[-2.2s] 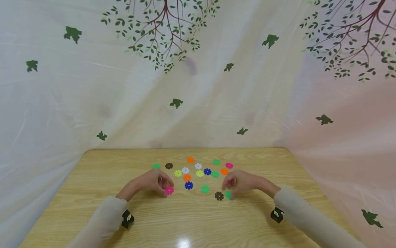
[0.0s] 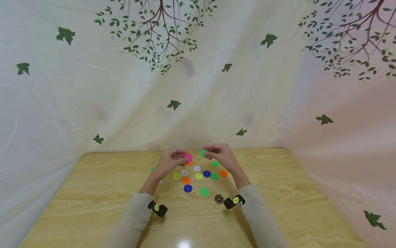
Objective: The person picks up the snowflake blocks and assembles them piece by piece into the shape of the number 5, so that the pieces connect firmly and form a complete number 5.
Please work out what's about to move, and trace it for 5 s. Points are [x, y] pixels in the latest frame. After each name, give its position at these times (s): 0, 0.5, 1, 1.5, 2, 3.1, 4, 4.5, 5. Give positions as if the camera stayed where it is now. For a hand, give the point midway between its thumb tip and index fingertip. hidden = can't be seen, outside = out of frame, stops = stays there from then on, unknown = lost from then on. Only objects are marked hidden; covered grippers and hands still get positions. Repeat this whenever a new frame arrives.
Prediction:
pink snowflake block: [189, 158] [190, 156] [190, 156] [190, 157] [188, 157] [183, 158] [185, 159] [182, 155] [182, 154]
green snowflake block: [204, 154] [199, 154] [197, 155] [195, 156] [193, 157] [189, 156] [190, 157] [189, 155] [188, 154]
brown snowflake block: [218, 199] [218, 199] [218, 199] [218, 199] [218, 199] [218, 199] [210, 177] [198, 152] [196, 153]
left hand: [190, 157] [191, 154] [191, 153] [191, 154] [189, 156] [184, 155] [185, 156] [184, 153] [184, 151]
right hand: [204, 151] [200, 152] [198, 153] [196, 156] [193, 157] [212, 184] [210, 176] [199, 150] [197, 153]

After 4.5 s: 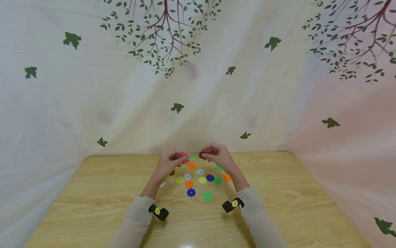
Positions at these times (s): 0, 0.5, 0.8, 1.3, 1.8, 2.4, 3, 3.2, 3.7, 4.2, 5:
pink snowflake block: [186, 158] [185, 157] [186, 158] [185, 159] [186, 161] [186, 169] [180, 163] [180, 163] [176, 158] stops
green snowflake block: [192, 158] [192, 157] [192, 158] [192, 159] [193, 160] [191, 163] [187, 160] [186, 159] stops
brown snowflake block: [202, 155] [199, 157] [198, 158] [198, 158] [196, 158] [195, 159] [190, 156] stops
green snowflake block: [208, 196] [208, 196] [208, 196] [208, 196] [208, 196] [208, 196] [208, 196] [208, 196] [206, 195] [206, 190] [198, 156]
right hand: [203, 153] [200, 156] [199, 156] [198, 156] [197, 156] [197, 158] [204, 183] [206, 191] [205, 195] [205, 189] [199, 155]

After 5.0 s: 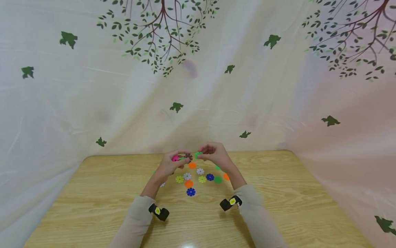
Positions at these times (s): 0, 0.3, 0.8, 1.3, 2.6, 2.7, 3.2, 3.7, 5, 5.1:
right hand: [198, 154] [197, 154] [197, 153] [198, 153] [196, 153] [196, 153] [213, 166] [227, 175] stops

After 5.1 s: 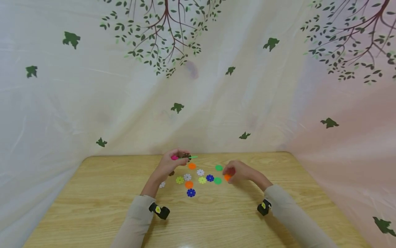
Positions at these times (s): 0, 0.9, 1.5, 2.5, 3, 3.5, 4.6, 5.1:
orange snowflake block: [227, 178] [224, 171] [205, 155] [199, 155] stops
right hand: [227, 178] [222, 169] [204, 153] [199, 152] stops

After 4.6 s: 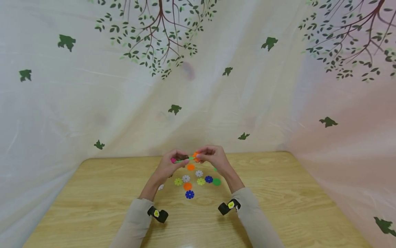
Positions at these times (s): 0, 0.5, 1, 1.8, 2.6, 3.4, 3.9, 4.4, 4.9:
pink snowflake block: [173, 161] [175, 163] [178, 173] [172, 170] stops
brown snowflake block: [185, 158] [186, 161] [187, 164] [180, 158] [179, 158] [179, 157] [177, 156] stops
green snowflake block: [191, 158] [193, 159] [191, 160] [183, 153] [182, 153] [182, 151] [180, 149] [178, 148] [177, 148]
orange snowflake block: [196, 157] [198, 157] [195, 154] [186, 148] [186, 149] [185, 146] [183, 145] [179, 143] [178, 142]
blue snowflake block: [189, 194] [189, 194] [189, 194] [189, 194] [189, 194] [193, 192] [192, 183] [184, 167] [180, 166]
left hand: [190, 158] [193, 160] [192, 157] [183, 150] [182, 151] [181, 149] [180, 147] [177, 145] [176, 144]
right hand: [197, 154] [198, 153] [195, 150] [194, 170] [189, 194] [192, 193] [191, 182] [185, 167] [182, 166]

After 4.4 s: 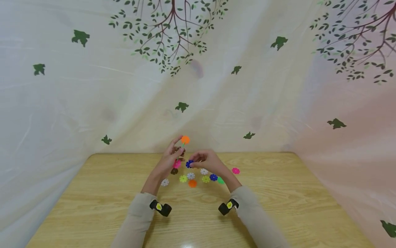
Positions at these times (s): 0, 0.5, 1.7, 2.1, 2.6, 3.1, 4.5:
blue snowflake block: [189, 164] [186, 162] [183, 162] [184, 162] [183, 162] [183, 164] [180, 165]
right hand: [190, 164] [188, 163] [184, 163] [184, 163] [185, 163] [184, 165] [220, 175]

